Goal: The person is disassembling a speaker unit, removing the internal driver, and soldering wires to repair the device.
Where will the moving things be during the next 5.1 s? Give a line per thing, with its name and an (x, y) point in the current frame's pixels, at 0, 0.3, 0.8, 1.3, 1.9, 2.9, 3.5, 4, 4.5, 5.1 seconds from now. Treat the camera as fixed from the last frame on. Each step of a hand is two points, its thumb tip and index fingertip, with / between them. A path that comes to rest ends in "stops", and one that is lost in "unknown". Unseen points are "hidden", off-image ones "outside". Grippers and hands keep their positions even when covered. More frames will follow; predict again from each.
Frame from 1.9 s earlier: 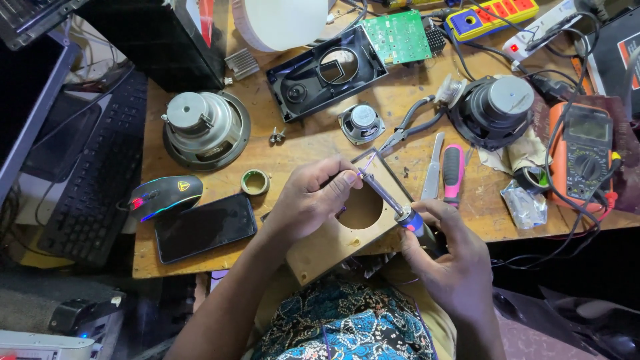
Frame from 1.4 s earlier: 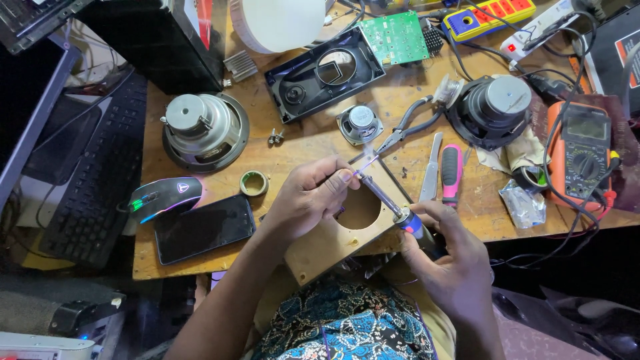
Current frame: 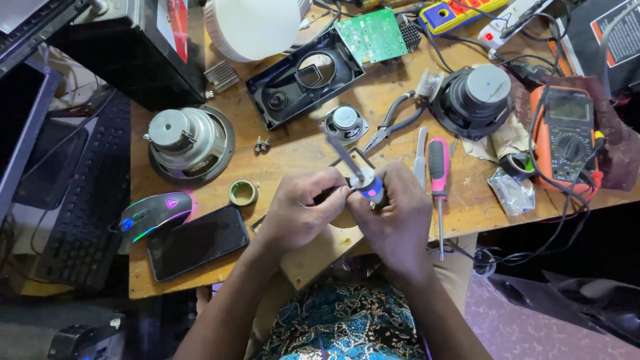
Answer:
blue and white soldering iron: (367, 185) (456, 155) (446, 166) (411, 174) (415, 174) (406, 179) (383, 199) (399, 212) (454, 184) (398, 208)
thin purple wire: (349, 189) (346, 189) (354, 193) (356, 197) (358, 195) (348, 191) (355, 202) (370, 213) (371, 216) (373, 218)
left hand: (349, 188)/(350, 198) (341, 189)/(346, 198) (351, 194)/(352, 200) (355, 199)/(356, 200) (354, 204)/(360, 196) (345, 189)/(342, 188) (352, 203)/(356, 203) (370, 216)/(368, 212) (367, 229)/(353, 236) (377, 227)/(363, 236)
right hand: (359, 186)/(376, 191) (427, 167)/(428, 164) (414, 172)/(421, 163) (375, 185)/(383, 177) (379, 183)/(389, 178) (371, 188)/(375, 181) (370, 206)/(365, 197) (380, 218)/(380, 204) (430, 197)/(436, 188) (371, 214)/(371, 199)

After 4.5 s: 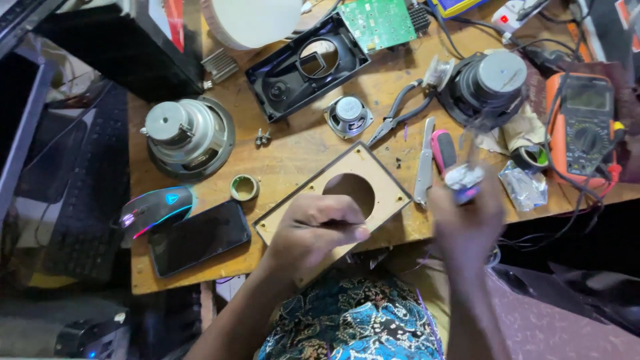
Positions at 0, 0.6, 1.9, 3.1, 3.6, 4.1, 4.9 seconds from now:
blue and white soldering iron: (464, 183) (405, 210) (404, 215) (467, 180) (475, 97) (463, 109) (459, 201)
thin purple wire: (376, 217) (377, 220) (375, 219) (366, 209) (328, 203) (325, 192) (326, 192)
pink and black screwdriver: (444, 153) (444, 153) (444, 153) (444, 153) (469, 162) (458, 167) (491, 196)
left hand: (372, 231)/(357, 238) (382, 229)/(367, 237) (369, 219)/(373, 227) (361, 212)/(367, 216) (351, 218)/(360, 189) (315, 191)/(333, 156) (341, 234)/(350, 216)
right hand: (438, 196)/(445, 187) (376, 216)/(376, 200) (385, 218)/(386, 209) (440, 170)/(438, 171) (464, 109)/(467, 108) (444, 125)/(449, 115) (446, 220)/(407, 187)

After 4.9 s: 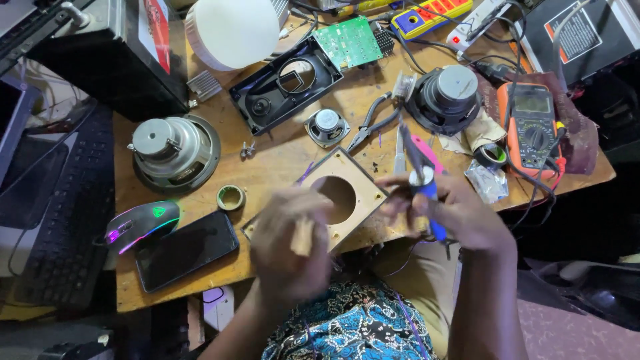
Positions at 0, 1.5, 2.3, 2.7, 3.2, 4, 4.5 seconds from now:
blue and white soldering iron: (424, 185) (388, 233) (397, 241) (397, 241) (395, 238) (393, 211) (481, 210)
flat metal tweezers: (399, 153) (445, 177) (459, 170) (464, 184) (453, 163) (464, 177) (464, 177)
left hand: (321, 217)/(328, 199) (397, 247)/(397, 242) (405, 258)/(395, 264) (405, 257)/(396, 262) (402, 255)/(395, 258) (419, 227)/(415, 226) (398, 89)/(410, 85)
right hand: (413, 201)/(379, 179) (463, 186)/(451, 168) (471, 183)/(470, 171) (479, 184)/(473, 177) (461, 175)/(454, 162) (410, 231)/(395, 195) (457, 236)/(437, 212)

